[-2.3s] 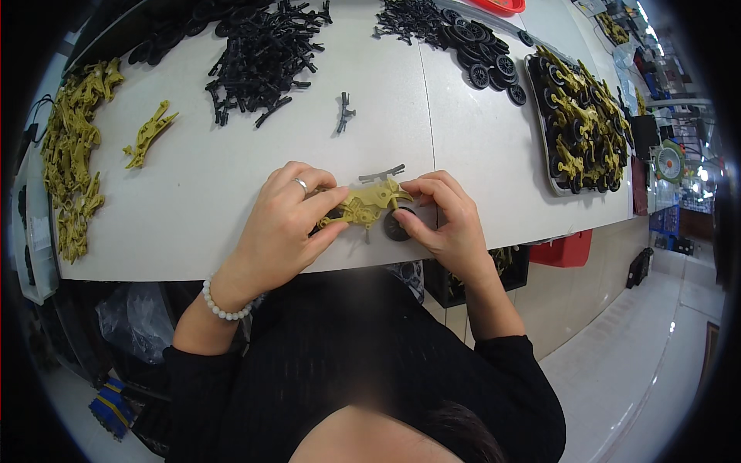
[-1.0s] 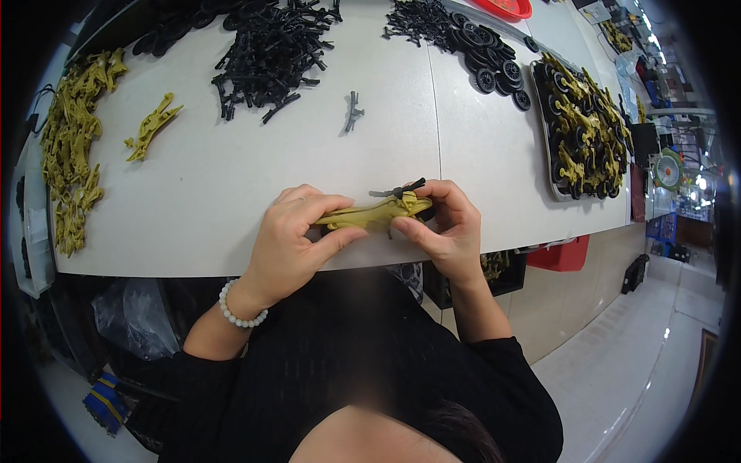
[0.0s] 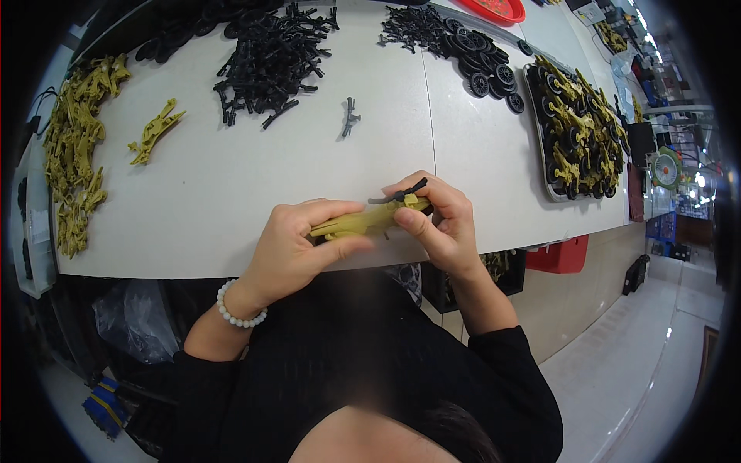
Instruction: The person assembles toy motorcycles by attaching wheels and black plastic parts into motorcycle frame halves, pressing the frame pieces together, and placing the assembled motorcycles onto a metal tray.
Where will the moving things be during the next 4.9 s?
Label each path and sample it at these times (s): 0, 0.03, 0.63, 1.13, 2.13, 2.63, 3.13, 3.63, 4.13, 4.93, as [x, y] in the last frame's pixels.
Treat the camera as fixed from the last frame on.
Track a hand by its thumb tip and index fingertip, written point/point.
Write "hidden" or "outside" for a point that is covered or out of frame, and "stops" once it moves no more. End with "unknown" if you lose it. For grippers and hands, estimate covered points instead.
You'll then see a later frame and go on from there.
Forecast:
assembled yellow toy motorcycle: [368, 219] [368, 217] [364, 213] [344, 181] [338, 179] [334, 177] [337, 184] [343, 189] [336, 169] [602, 140]
left hand: [362, 242]/[359, 213] [361, 241]/[358, 213] [361, 234]/[357, 223] [337, 200]/[346, 184] [329, 203]/[341, 182] [334, 204]/[340, 181] [340, 210]/[347, 186] [352, 216]/[350, 190] [347, 195]/[349, 177] [375, 228]/[371, 156]
right hand: [392, 213]/[387, 199] [391, 212]/[386, 198] [371, 198]/[371, 190] [373, 223]/[377, 183] [372, 206]/[376, 184] [364, 210]/[369, 189] [368, 210]/[367, 186] [363, 204]/[364, 187] [388, 180]/[374, 142] [621, 155]/[622, 149]

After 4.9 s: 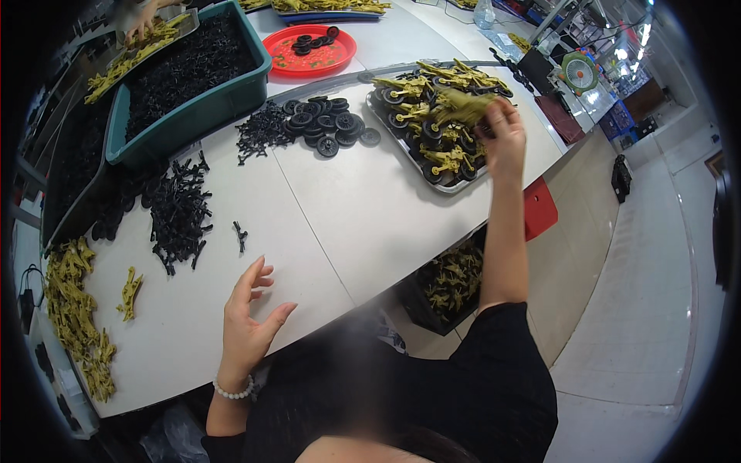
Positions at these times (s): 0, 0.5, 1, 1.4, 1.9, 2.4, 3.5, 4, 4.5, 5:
assembled yellow toy motorcycle: [463, 109] [489, 106] hidden hidden hidden hidden hidden hidden hidden hidden
metal tray of toy motorcycles: [440, 125] [440, 125] [448, 117] [451, 115] [450, 118] [467, 91] [485, 78] stops
left hand: [291, 306]/[262, 257] [282, 305]/[263, 270] [280, 305]/[267, 275] [282, 306]/[269, 278] [282, 307]/[271, 281] [280, 308]/[268, 286] [259, 344]/[237, 328] [261, 335]/[236, 318] [264, 322]/[242, 308] [240, 336]/[225, 318]
right hand: [487, 107]/[489, 99] [475, 91]/[487, 87] [417, 186]/[428, 181] [430, 166]/[437, 160] [417, 175]/[423, 170] [453, 134]/[463, 138] [356, 31]/[350, 34] [396, 39]/[372, 48] [436, 164]/[425, 168] [423, 176]/[418, 180]

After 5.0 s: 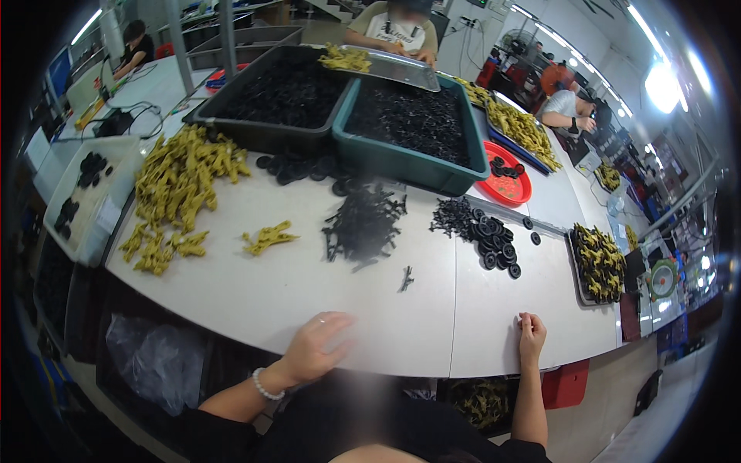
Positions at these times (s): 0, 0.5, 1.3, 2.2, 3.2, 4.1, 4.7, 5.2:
shiny metal tray: [384, 67] [384, 67] [383, 71] [384, 66] [422, 60] [528, 308] [542, 349] [538, 341]
left hand: [351, 343]/[354, 323] [384, 297]/[397, 278] [363, 75]/[359, 83] [377, 59]/[375, 62] [386, 31]/[377, 34] [497, 286]/[495, 290] [412, 374]/[414, 368] [379, 356]/[380, 348]
right hand: [526, 315]/[520, 317] [519, 323]/[515, 327] [515, 332]/[513, 336] [515, 330]/[514, 334] [514, 326]/[512, 329] [556, 368]/[552, 357] [528, 408]/[528, 395] [499, 389]/[486, 383]

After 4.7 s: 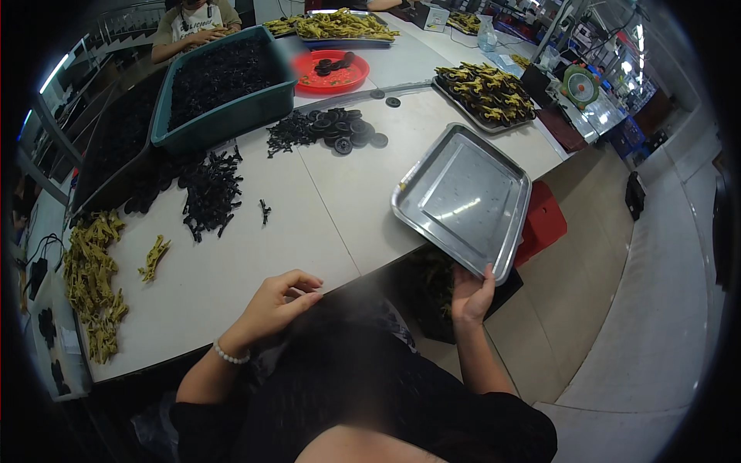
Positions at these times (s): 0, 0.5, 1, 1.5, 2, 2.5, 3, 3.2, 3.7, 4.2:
shiny metal tray: [465, 199] [450, 194] [439, 183] [439, 183] [441, 183] [449, 186] [448, 170] [439, 162] [428, 148] [410, 147]
bunch of black wheels: [344, 130] [344, 130] [344, 130] [338, 145] [328, 193] [331, 202] [327, 205] [325, 206] [327, 203] [338, 203]
left hand: [318, 298]/[320, 292] [282, 299]/[278, 292] [284, 302]/[276, 290] [286, 302]/[277, 289] [280, 306]/[273, 292] [360, 167]/[370, 150] [350, 186]/[359, 176] [349, 189]/[356, 179] [350, 213]/[353, 196] [249, 287]/[240, 260]
right hand: [492, 265]/[485, 252] [440, 262]/[424, 264] [378, 96]/[387, 87] [336, 139]/[342, 132] [375, 236]/[377, 187] [438, 261]/[428, 233] [419, 243]/[421, 216] [412, 230]/[414, 206] [390, 205]/[398, 184] [381, 206]/[385, 175]

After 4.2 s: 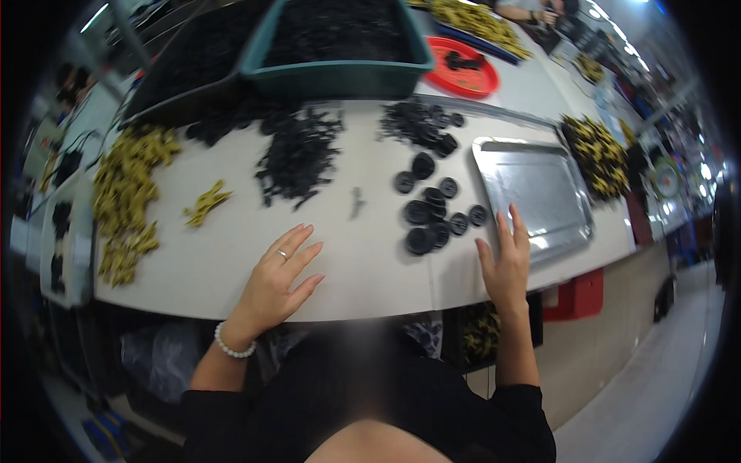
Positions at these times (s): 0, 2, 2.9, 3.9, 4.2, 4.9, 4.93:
yellow motorcycle frame: [206, 204] [191, 199] [238, 243] stops
yellow motorcycle frame half: hidden [256, 241] [343, 267] [346, 310] [339, 297] [310, 258] [310, 256]
yellow motorcycle frame half: hidden [247, 247] [348, 270] [351, 311] [345, 297] [364, 262] [363, 262]
left hand: [317, 277]/[318, 246] [198, 219]/[187, 196] [335, 258]/[322, 225] [342, 276]/[346, 270] [338, 268]/[340, 264] [304, 231]/[300, 224] [302, 230]/[297, 220]
right hand: [480, 242]/[497, 214] [306, 175]/[298, 152] [357, 296]/[358, 261] [368, 285]/[367, 276] [365, 284]/[370, 262] [390, 255]/[398, 249] [388, 258]/[397, 250]

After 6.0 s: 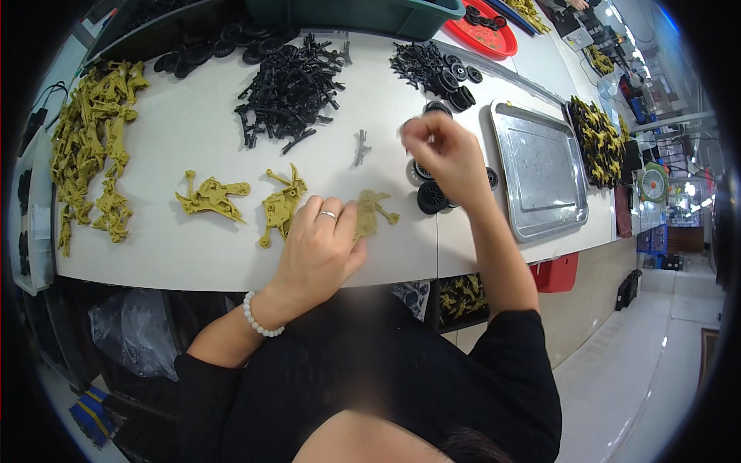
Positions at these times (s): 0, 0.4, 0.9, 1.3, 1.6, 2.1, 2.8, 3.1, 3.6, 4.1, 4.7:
yellow motorcycle frame half: [364, 216] [363, 227] [366, 229] [368, 229] [370, 230] [367, 220] [360, 229] stops
small black kickstand: [404, 134] [384, 236] [386, 234] [384, 237] [384, 240] [380, 239] [362, 254] [361, 254] [355, 255] stops
black plastic handlebar: [361, 147] [361, 147] [361, 147] [361, 147] [361, 147] [361, 147] [361, 147] [322, 137] [382, 187] [377, 201] [377, 207]
left hand: [356, 242]/[351, 205] [358, 250]/[351, 213] [359, 249]/[355, 213] [361, 249]/[356, 212] [363, 251]/[357, 215] [358, 242]/[356, 206] [346, 248]/[347, 211] stops
right hand: [405, 142]/[409, 135] [391, 241]/[391, 229] [392, 241]/[392, 228] [392, 244]/[389, 232] [387, 253]/[382, 238] [385, 247]/[385, 225] [375, 152]/[372, 136] [331, 148]/[332, 124] [389, 187]/[386, 184] [389, 200]/[388, 197] [386, 210]/[389, 200]

